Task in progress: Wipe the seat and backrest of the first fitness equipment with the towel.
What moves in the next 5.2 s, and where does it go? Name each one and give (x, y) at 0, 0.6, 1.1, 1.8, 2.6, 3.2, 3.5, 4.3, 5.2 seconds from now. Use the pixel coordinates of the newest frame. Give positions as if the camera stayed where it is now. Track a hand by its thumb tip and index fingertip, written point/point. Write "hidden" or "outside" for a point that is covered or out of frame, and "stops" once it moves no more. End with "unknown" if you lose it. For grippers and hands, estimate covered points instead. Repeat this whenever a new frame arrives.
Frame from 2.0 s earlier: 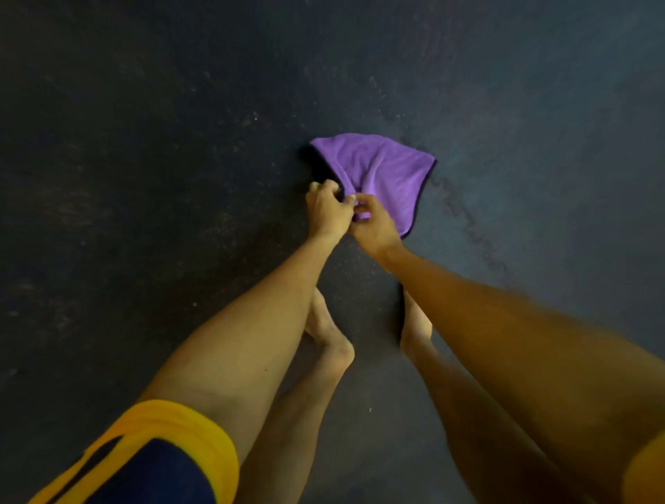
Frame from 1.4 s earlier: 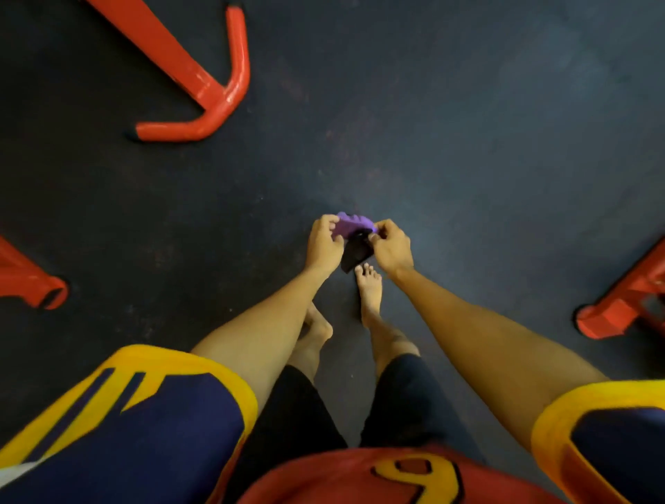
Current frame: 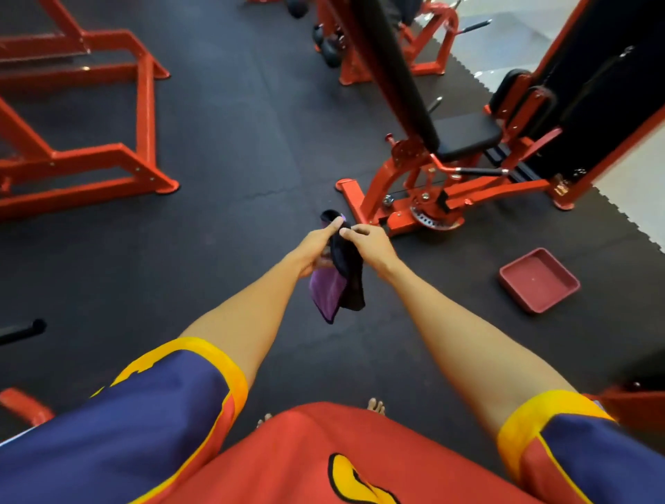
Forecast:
purple towel: (338, 270) (443, 234) (474, 200) (507, 163) (487, 135) (466, 133) (461, 137) (450, 133) (441, 132)
left hand: (344, 224)/(349, 239) (444, 197)/(454, 202) (470, 183)/(469, 189) (492, 158)/(489, 153) (468, 129)/(464, 131) (458, 146)/(451, 148) (452, 157)/(443, 162) (442, 153)/(436, 156) (444, 157)/(438, 156)
right hand: (343, 233)/(346, 242) (460, 232)/(459, 224) (503, 190)/(505, 180) (530, 163)/(523, 156) (502, 120)/(499, 118) (467, 113)/(462, 113) (457, 142)/(452, 133) (449, 137)/(432, 134) (441, 131)/(429, 136)

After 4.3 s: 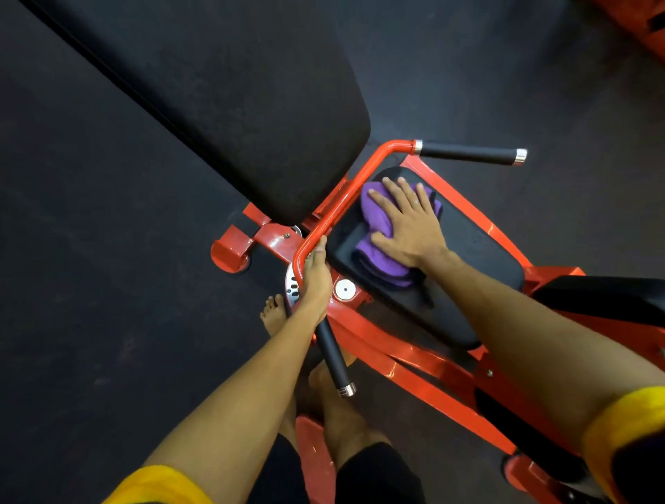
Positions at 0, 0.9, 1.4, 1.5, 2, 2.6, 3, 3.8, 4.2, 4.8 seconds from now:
purple towel: (397, 231) (392, 211) (393, 208) (398, 209) (404, 202) (419, 211) (413, 203) (427, 220) (444, 244) (459, 246)
left hand: (327, 241)/(332, 234) (323, 250)/(332, 237) (329, 239)/(336, 226) (332, 236)/(336, 221) (352, 198)/(364, 190) (373, 201)/(366, 181) (369, 205)/(367, 184) (375, 205)/(373, 181) (380, 210)/(390, 178) (401, 203)/(425, 185)
right hand: (372, 235)/(373, 194) (373, 209)/(372, 192) (374, 202)/(377, 184) (380, 203)/(387, 181) (387, 186)/(395, 165) (407, 187)/(423, 165) (396, 177)/(404, 160) (421, 189)/(431, 179) (433, 225)/(448, 203) (457, 216)/(468, 207)

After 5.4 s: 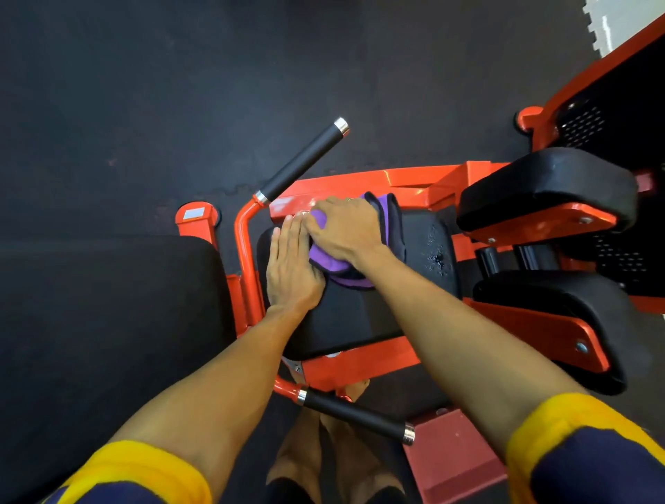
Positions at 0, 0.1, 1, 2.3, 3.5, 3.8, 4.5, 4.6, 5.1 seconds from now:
purple towel: (355, 239) (366, 241) (365, 257) (401, 235) (410, 251) (428, 261) (420, 277) (404, 292) (398, 314)
left hand: (311, 253)/(301, 219) (311, 249)/(301, 218) (312, 249)/(301, 218) (354, 242)/(347, 212) (357, 242)/(348, 211) (362, 252)/(365, 216) (362, 256)/(367, 220) (359, 257)/(366, 222) (351, 272)/(360, 237)
right hand: (307, 216)/(321, 219) (337, 211)/(349, 213) (338, 263)/(338, 237) (383, 200)/(395, 204) (394, 252)/(412, 215) (431, 247)/(459, 235) (415, 268)/(446, 252) (390, 282)/(423, 264) (401, 304)/(439, 313)

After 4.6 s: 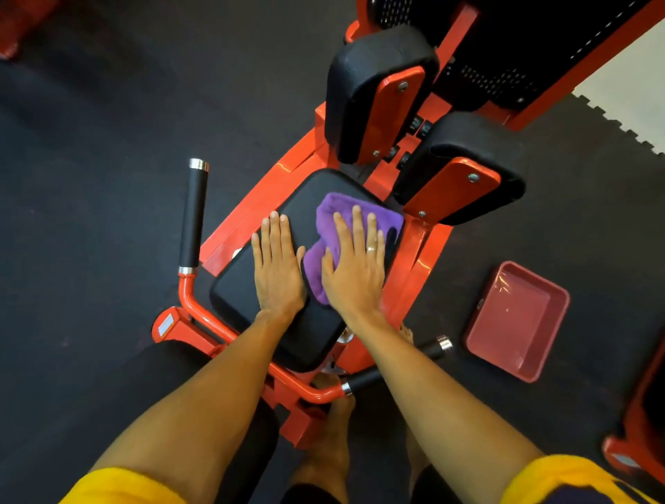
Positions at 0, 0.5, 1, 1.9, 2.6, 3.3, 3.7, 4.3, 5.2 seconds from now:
purple towel: (348, 246) (358, 266) (358, 288) (352, 251) (340, 316) (337, 310) (319, 342) (326, 362) (211, 379)
left hand: (297, 249)/(278, 219) (299, 266)/(283, 234) (297, 267)/(283, 234) (293, 267)/(282, 235) (304, 285)/(296, 250) (287, 305)/(291, 270) (285, 309)/(288, 274) (250, 355)/(241, 315) (108, 460)/(42, 426)
right hand: (331, 248)/(344, 214) (352, 258)/(387, 239) (365, 268)/(397, 261) (327, 240)/(337, 203) (340, 304)/(377, 295) (355, 286)/(390, 279) (328, 320)/(367, 306) (332, 353)/(349, 315) (164, 369)/(172, 334)

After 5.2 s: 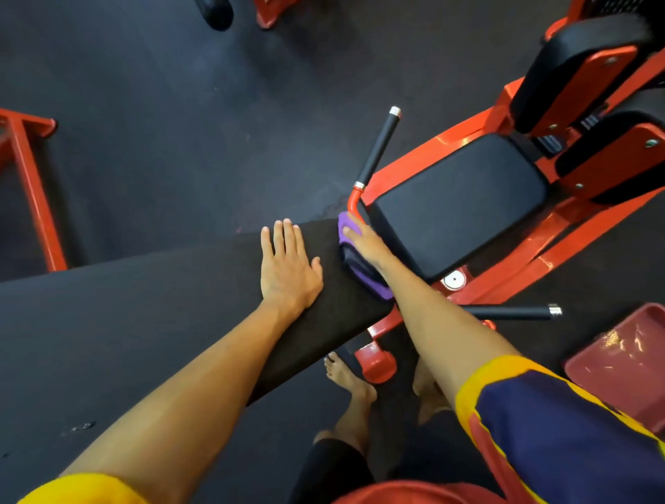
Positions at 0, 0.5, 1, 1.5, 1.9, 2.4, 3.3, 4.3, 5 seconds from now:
purple towel: (361, 256) (360, 247) (337, 234) (344, 241) (355, 251) (369, 279) (379, 306) (344, 289) (301, 269)
left hand: (315, 255)/(291, 223) (318, 251)/(293, 220) (318, 249)/(294, 219) (316, 249)/(294, 221) (316, 249)/(293, 221) (315, 265)/(300, 234) (316, 288)/(304, 255) (278, 314)/(256, 275) (249, 274)/(227, 239)
right hand: (340, 233)/(346, 218) (337, 225)/(336, 216) (309, 216)/(308, 224) (325, 231)/(327, 208) (341, 229)/(348, 212) (359, 270)/(369, 245) (387, 295)/(387, 286) (329, 265)/(328, 246) (271, 265)/(263, 233)

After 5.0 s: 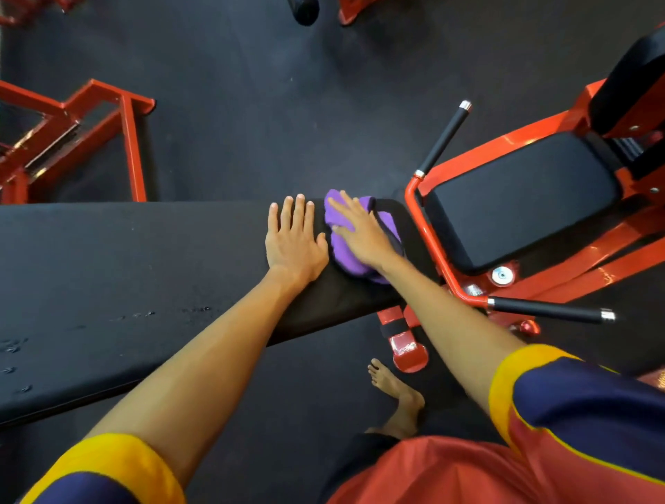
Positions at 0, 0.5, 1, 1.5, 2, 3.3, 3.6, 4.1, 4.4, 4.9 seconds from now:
purple towel: (361, 236) (344, 215) (344, 212) (373, 237) (387, 272) (314, 325) (364, 306) (343, 301) (305, 290) (309, 246)
left hand: (319, 230)/(305, 199) (324, 227)/(308, 195) (324, 226)/(308, 195) (324, 226)/(309, 195) (320, 238)/(308, 208) (274, 298)/(265, 260) (269, 298)/(257, 260) (244, 277)/(228, 239) (245, 251)/(230, 215) (246, 235)/(230, 200)
right hand: (336, 228)/(332, 200) (321, 203)/(307, 199) (316, 190)/(314, 200) (350, 238)/(353, 211) (368, 269)/(368, 244) (292, 328)/(293, 306) (354, 301)/(346, 285) (332, 275)/(331, 273) (265, 287)/(271, 251) (279, 244)/(274, 215)

